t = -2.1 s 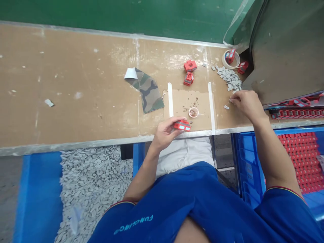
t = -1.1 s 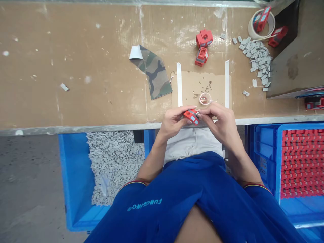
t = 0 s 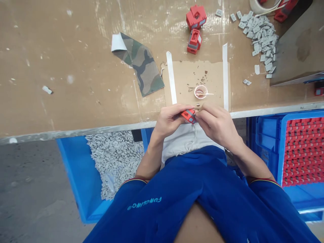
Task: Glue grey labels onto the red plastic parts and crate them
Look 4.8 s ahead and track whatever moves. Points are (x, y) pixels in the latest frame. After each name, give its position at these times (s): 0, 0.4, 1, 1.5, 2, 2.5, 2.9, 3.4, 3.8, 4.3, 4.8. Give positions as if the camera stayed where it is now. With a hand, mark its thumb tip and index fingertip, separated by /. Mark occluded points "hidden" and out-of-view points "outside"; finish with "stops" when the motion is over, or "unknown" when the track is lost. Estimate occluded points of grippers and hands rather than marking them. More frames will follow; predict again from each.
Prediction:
red plastic toy cab: (188, 116) (194, 114) (188, 112) (190, 113) (190, 113) (190, 113) (189, 114) (189, 113) (184, 115) (238, 128) hidden
small grey label: (194, 115) (196, 112) (190, 112) (193, 112) (193, 113) (191, 113) (190, 113) (190, 112) (183, 114) (238, 127) hidden
left hand: (191, 120)/(195, 109) (194, 122)/(195, 103) (192, 121)/(193, 107) (192, 124)/(193, 108) (192, 123)/(192, 109) (190, 123)/(192, 106) (191, 123)/(192, 109) (190, 122)/(192, 109) (184, 125)/(188, 110) (217, 129)/(228, 105) (195, 57)/(199, 44)
right hand: (198, 116)/(198, 125) (199, 118)/(197, 118) (192, 116)/(195, 120) (196, 120)/(197, 123) (195, 120)/(197, 124) (194, 120)/(199, 126) (193, 119)/(196, 125) (193, 121)/(199, 124) (192, 125)/(190, 124) (246, 138)/(246, 142) (307, 97)/(304, 97)

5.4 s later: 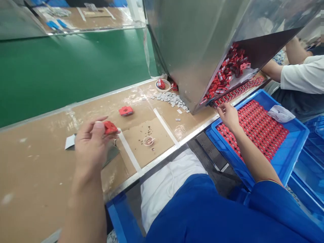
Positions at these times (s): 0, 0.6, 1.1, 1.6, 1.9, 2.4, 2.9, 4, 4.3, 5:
red plastic toy cab: (109, 128) (109, 164) (124, 160) (119, 161) (136, 160) (142, 161) (142, 160) (140, 161) (139, 162) (126, 168)
thin white glue stick: (150, 142) (150, 142) (148, 140) (151, 138) (152, 138) (150, 151) (151, 152) (152, 141) stops
left hand: (108, 120)/(110, 120) (114, 159)/(120, 149) (135, 159)/(127, 147) (126, 161)/(126, 150) (146, 161)/(140, 154) (148, 161)/(146, 155) (149, 161)/(147, 156) (147, 163)/(142, 155) (147, 163)/(143, 155) (135, 169)/(133, 155)
right hand: (218, 109)/(217, 109) (157, 140)/(155, 133) (147, 140)/(147, 142) (152, 134)/(159, 134) (152, 134)/(161, 134) (151, 150)/(156, 149) (150, 152)/(155, 151) (175, 105)/(171, 105) (175, 105)/(172, 105) (170, 106)/(169, 107)

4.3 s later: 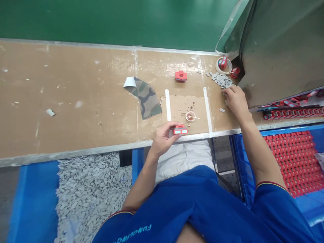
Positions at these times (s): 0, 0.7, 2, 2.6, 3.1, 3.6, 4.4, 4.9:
small grey label: (223, 90) (223, 90) (181, 129) (181, 130) (181, 132) (181, 133) (179, 128) (182, 131)
left hand: (182, 135)/(181, 126) (176, 135)/(177, 122) (180, 135)/(182, 126) (184, 143)/(183, 125) stops
right hand: (225, 94)/(220, 92) (225, 93)/(223, 93) (184, 132)/(183, 138) (186, 135)/(185, 136) (184, 136)/(186, 141) (186, 138)/(189, 142) (180, 135)/(183, 137) (184, 138)/(185, 141)

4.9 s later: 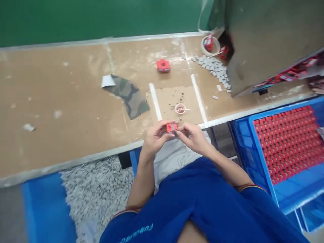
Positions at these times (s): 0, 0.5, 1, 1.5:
left hand: (176, 135)/(175, 123) (174, 137)/(174, 124) (168, 132)/(170, 121) (173, 135)/(170, 123)

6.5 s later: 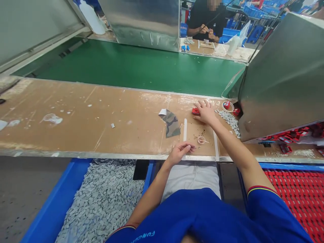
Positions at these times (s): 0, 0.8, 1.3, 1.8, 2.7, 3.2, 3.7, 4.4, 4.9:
red plastic toy cab: (196, 111) (227, 125) (205, 155) (195, 148) stops
left hand: (191, 147)/(195, 147) (192, 148)/(194, 146) (203, 157)/(206, 149) (197, 152)/(196, 145) (197, 152)/(197, 147) (196, 152)/(196, 146) (195, 152)/(195, 146) (195, 153)/(195, 146) (195, 153)/(197, 143)
right hand: (195, 116)/(195, 105) (227, 111)/(218, 121) (208, 156)/(200, 149) (208, 137)/(205, 138) (203, 146)/(203, 146) (209, 142)/(208, 142) (234, 129)/(231, 126) (230, 129)/(224, 130) (224, 131)/(223, 130)

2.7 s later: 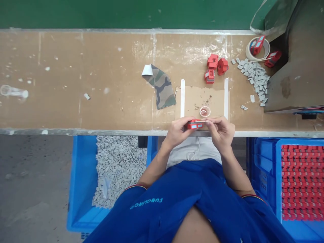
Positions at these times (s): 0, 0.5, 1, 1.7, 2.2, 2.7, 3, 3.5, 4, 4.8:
red plastic toy cab: (195, 124) (195, 124) (194, 123) (193, 125) (192, 128) (192, 130) (191, 131) (190, 129) (193, 133) (190, 127)
thin white glue stick: (205, 122) (210, 115) stops
small grey label: hidden hidden hidden (246, 94) (241, 94) (226, 110) (198, 126) (196, 126) (197, 131) (193, 126)
left hand: (197, 128)/(198, 121) (196, 128)/(197, 120) (195, 128)/(195, 119) (195, 129)/(195, 120) (194, 131)/(198, 117) (193, 132)/(198, 123) (194, 133)/(198, 122) (193, 131)/(197, 123) (195, 135)/(200, 126) (195, 135)/(198, 124)
right hand: (205, 122)/(206, 122) (214, 117)/(213, 117) (259, 93)/(254, 88) (251, 94)/(241, 95) (241, 96)/(239, 96) (226, 110)/(225, 111) (198, 127)/(197, 128) (198, 127)/(197, 131) (200, 132)/(197, 133) (197, 129)/(197, 133)

